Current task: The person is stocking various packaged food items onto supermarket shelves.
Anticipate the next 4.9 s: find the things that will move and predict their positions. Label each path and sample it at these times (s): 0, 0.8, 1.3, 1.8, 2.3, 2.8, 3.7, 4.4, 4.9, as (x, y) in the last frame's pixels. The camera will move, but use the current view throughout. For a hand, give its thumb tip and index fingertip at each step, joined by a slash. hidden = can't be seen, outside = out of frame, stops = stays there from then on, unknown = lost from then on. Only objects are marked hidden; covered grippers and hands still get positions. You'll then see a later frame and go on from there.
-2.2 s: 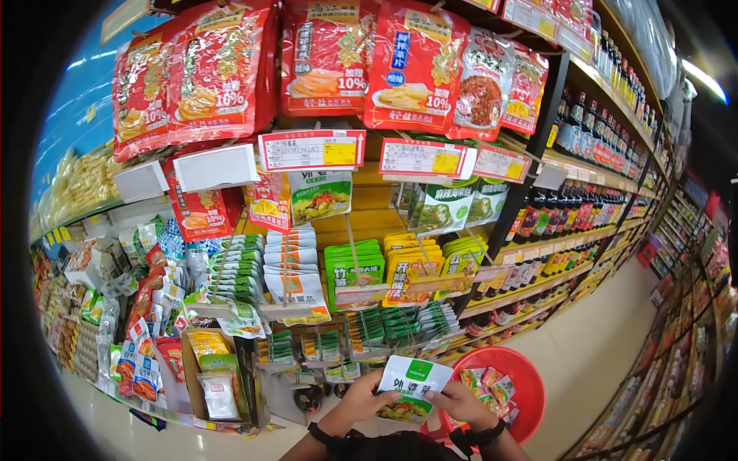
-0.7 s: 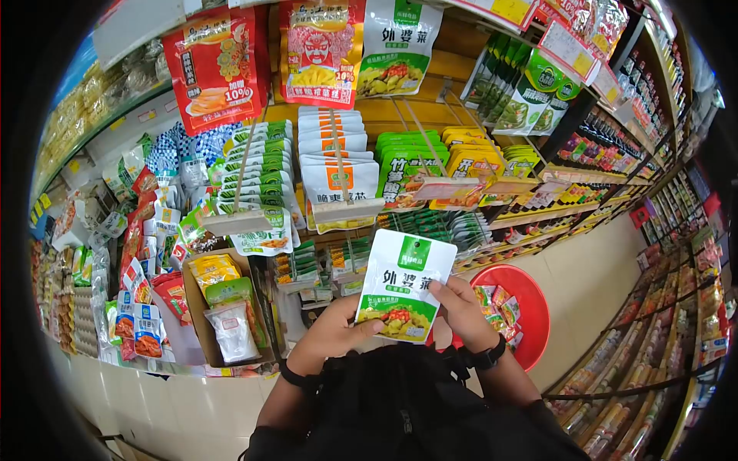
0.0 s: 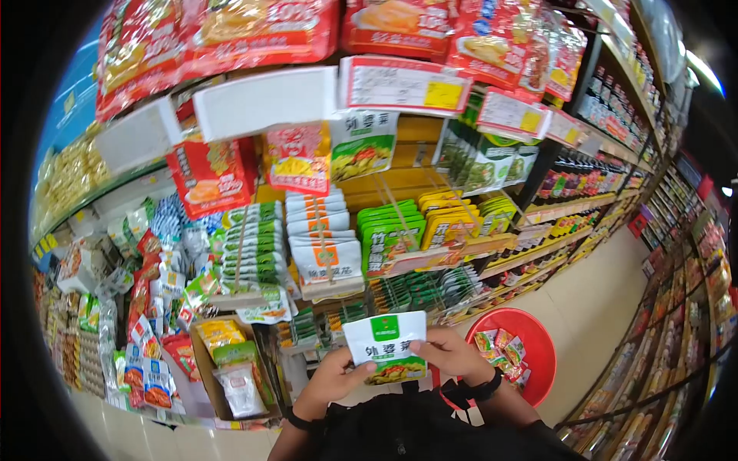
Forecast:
white and green pickled vegetable pouch: (387, 348) (375, 330) (441, 280) (454, 212) (409, 202) (416, 182) (387, 159) (369, 141) (369, 141)
left hand: (373, 366)/(377, 354) (362, 353)/(366, 338) (306, 352)/(314, 344) (289, 351)/(295, 345) (300, 356)/(306, 350) (297, 362)/(301, 354) (312, 363)/(316, 355) (332, 363)/(338, 358) (436, 350)/(440, 345)
right hand: (411, 346)/(402, 347) (415, 358)/(404, 344) (478, 303)/(476, 271) (484, 232)/(487, 181) (435, 210)/(441, 133) (436, 183)/(447, 115) (397, 150)/(393, 116) (526, 288)/(514, 257) (551, 349)/(548, 344)

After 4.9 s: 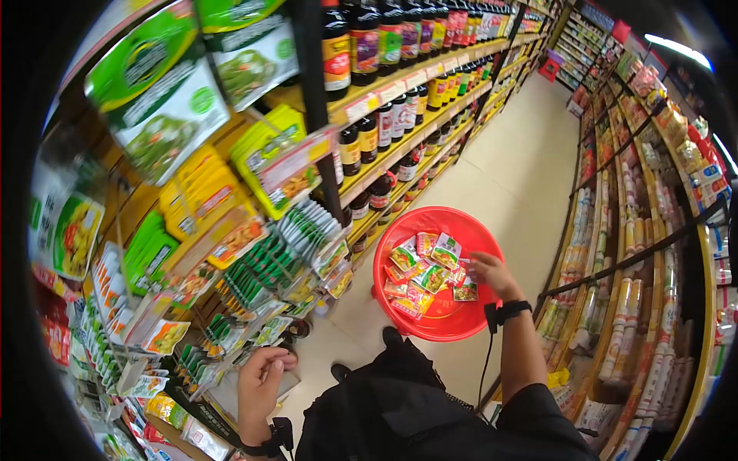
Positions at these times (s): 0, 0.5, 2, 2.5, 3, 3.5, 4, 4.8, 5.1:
white and green pickled vegetable pouch: (431, 277) (431, 277) (433, 226) (368, 235) (353, 286) (309, 341) (244, 390) (60, 313) (56, 302)
left hand: (280, 362)/(284, 353) (343, 334)/(345, 327) (386, 312)/(377, 299) (370, 272)/(370, 265) (331, 302)/(329, 295) (271, 363)/(277, 352) (229, 415)/(244, 402) (216, 426)/(224, 419) (217, 421)/(223, 414)
right hand: (473, 263)/(468, 254) (446, 295)/(446, 292) (454, 225)/(450, 210) (414, 242)/(395, 222) (386, 280)/(364, 274) (332, 336)/(298, 297) (264, 402)/(204, 356) unknown

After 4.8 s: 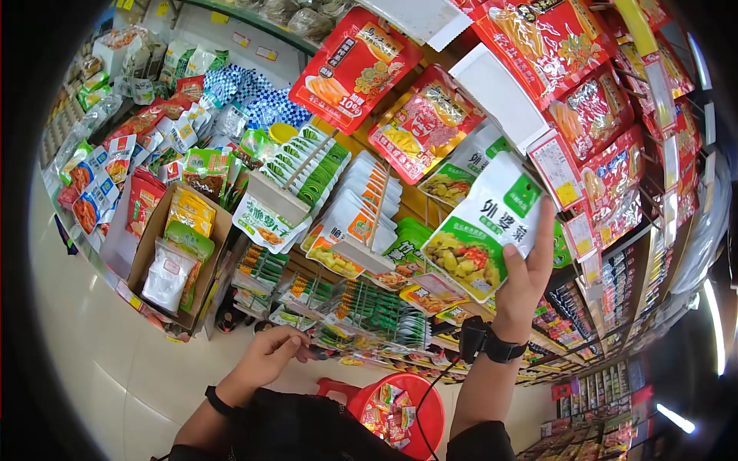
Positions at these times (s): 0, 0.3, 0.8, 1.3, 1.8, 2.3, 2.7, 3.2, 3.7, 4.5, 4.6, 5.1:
white and green pickled vegetable pouch: (487, 227) (490, 222) (490, 218) (477, 195) (471, 181) stops
white and green pickled vegetable pouch: hidden hidden hidden hidden hidden hidden (387, 393) (387, 393) (387, 393) (415, 391) (433, 390) (463, 383)
left hand: (299, 339)/(309, 344) (296, 336)/(305, 339) (298, 335)/(304, 338) (295, 335)/(301, 337) (296, 335)/(302, 337) (325, 345)/(329, 348) (379, 369)/(380, 370) (420, 380)/(418, 379) (408, 381)/(409, 379) (420, 389)/(420, 377) (421, 388)/(420, 378) (450, 376)/(436, 376)
right hand: (507, 247)/(540, 201) (514, 239)/(545, 197) (518, 230)/(544, 190) (500, 210)/(526, 173) (482, 208)/(506, 175) (495, 365)/(492, 337) (443, 409)/(446, 403) (385, 428)/(383, 428) (382, 401)/(381, 399) (419, 397)/(419, 392) (436, 397)/(436, 392) (488, 408)/(473, 406)

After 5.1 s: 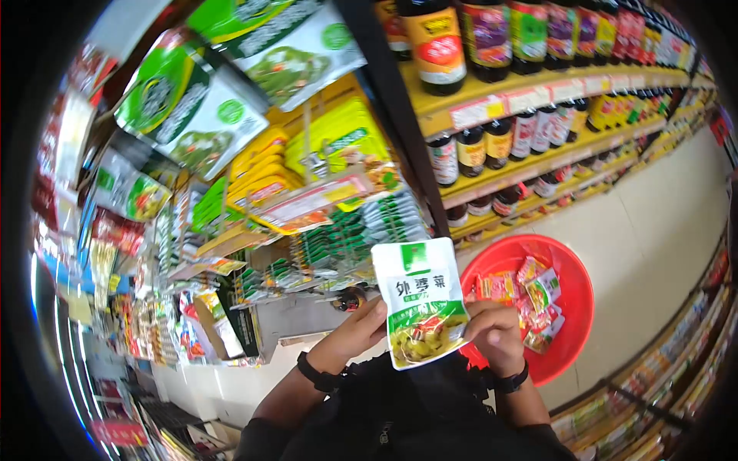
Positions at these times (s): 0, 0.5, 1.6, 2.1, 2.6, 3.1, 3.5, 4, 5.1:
white and green pickled vegetable pouch: (421, 302) (360, 311) (298, 330) (244, 328) (141, 256) (123, 238) (121, 237) (131, 203) (134, 202)
left hand: (380, 303)/(405, 293) (355, 323)/(361, 304) (287, 340)/(299, 327) (237, 334)/(252, 324) (220, 328)/(235, 330) (220, 329)/(235, 333) (222, 330)/(238, 335) (226, 331)/(240, 336) (276, 327)/(290, 331)
right hand: (496, 340)/(468, 338) (418, 344)/(419, 345) (319, 365)/(301, 341) (239, 344)/(231, 336) (128, 267)/(110, 224) (107, 252)/(82, 213) (104, 249)/(87, 210) (126, 227)/(110, 184) (465, 297)/(470, 272)

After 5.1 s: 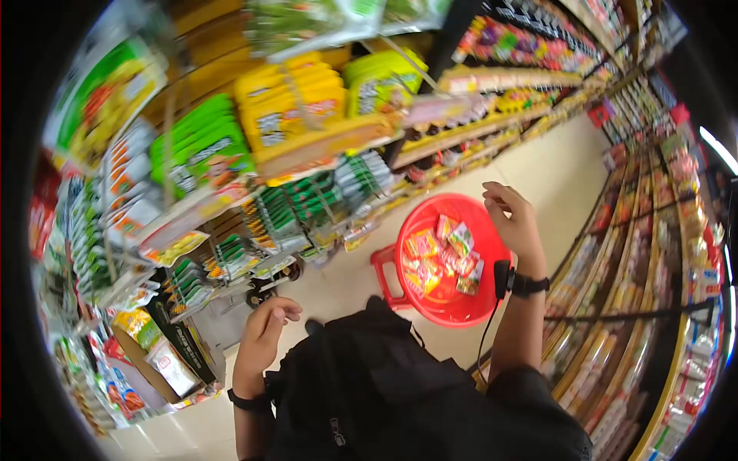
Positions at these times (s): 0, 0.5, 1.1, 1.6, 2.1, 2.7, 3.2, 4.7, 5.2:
white and green pickled vegetable pouch: (460, 240) (460, 240) (460, 240) (465, 238) (483, 225) (423, 212) (404, 225) (274, 288) (253, 309)
left hand: (282, 308)/(296, 310) (395, 270)/(392, 270) (381, 255)/(376, 256) (394, 251)/(388, 249) (408, 253)/(400, 247) (435, 226)/(428, 214) (410, 250)/(406, 234) (239, 306)/(243, 293) (210, 339)/(216, 320)
right hand: (487, 209)/(485, 191) (462, 295)/(459, 295) (458, 259)/(463, 257) (464, 253)/(463, 249) (487, 231)/(485, 220) (492, 273)/(476, 255) (479, 285)/(453, 267) (360, 291)/(346, 260) (245, 332)/(223, 313)

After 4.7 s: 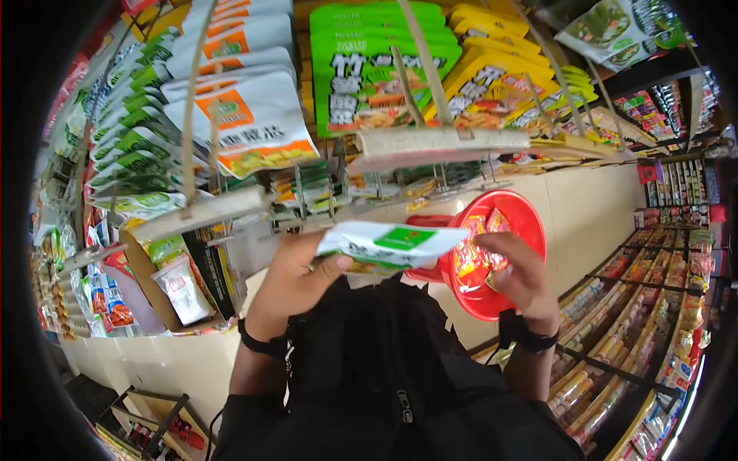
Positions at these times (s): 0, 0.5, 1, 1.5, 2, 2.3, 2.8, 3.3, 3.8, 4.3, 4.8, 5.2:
white and green pickled vegetable pouch: (390, 245) (411, 284) outside hidden hidden hidden hidden hidden hidden hidden hidden hidden
left hand: (351, 260)/(355, 243) (323, 304)/(338, 280) (235, 307)/(247, 292) (237, 299)/(244, 287) (253, 293)/(260, 282) (253, 291)/(260, 280) (300, 273)/(309, 262) (450, 269)/(446, 255) (522, 264)/(513, 254) (529, 251)/(510, 241) (528, 247)/(508, 238) (525, 248)/(510, 244)
right hand: (493, 278)/(486, 243) (435, 320)/(421, 294) unknown

